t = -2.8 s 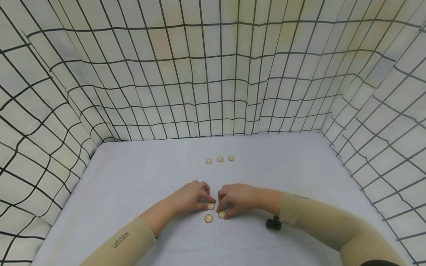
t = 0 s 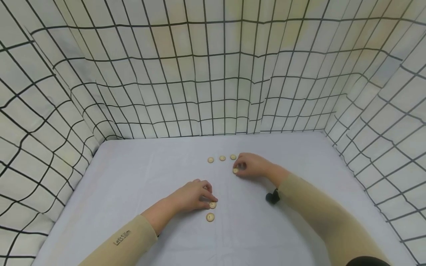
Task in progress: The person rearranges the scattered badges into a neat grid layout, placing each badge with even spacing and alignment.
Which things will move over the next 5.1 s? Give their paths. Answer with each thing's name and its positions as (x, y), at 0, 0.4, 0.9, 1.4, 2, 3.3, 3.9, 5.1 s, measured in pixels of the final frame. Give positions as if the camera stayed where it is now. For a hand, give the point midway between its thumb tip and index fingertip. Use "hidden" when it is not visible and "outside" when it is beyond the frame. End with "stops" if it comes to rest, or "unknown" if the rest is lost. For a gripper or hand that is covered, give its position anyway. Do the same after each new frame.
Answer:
right hand: (227, 172) (227, 167) (226, 165) (226, 166) (227, 166) (217, 192) (211, 208) (204, 217)

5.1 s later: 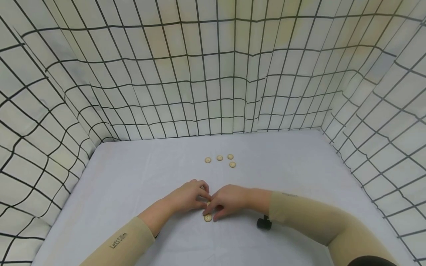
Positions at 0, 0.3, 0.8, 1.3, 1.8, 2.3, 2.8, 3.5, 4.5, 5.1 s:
small round cream badge: (208, 217) (208, 217) (209, 218) (210, 217) (213, 216) (218, 211) (222, 196) (226, 178) (223, 165) (221, 165)
right hand: (201, 217) (201, 218) (201, 218) (202, 218) (205, 216) (209, 211) (215, 197) (218, 179) (215, 166) (213, 167)

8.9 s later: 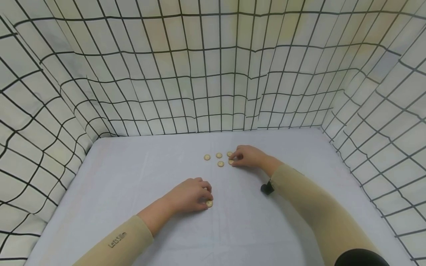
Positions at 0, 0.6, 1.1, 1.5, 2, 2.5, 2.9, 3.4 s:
small round cream badge: (210, 203) (209, 202) (204, 194) (201, 183) (202, 170) (203, 165) stops
left hand: (202, 202) (201, 202) (197, 194) (193, 183) (194, 171) (195, 166) stops

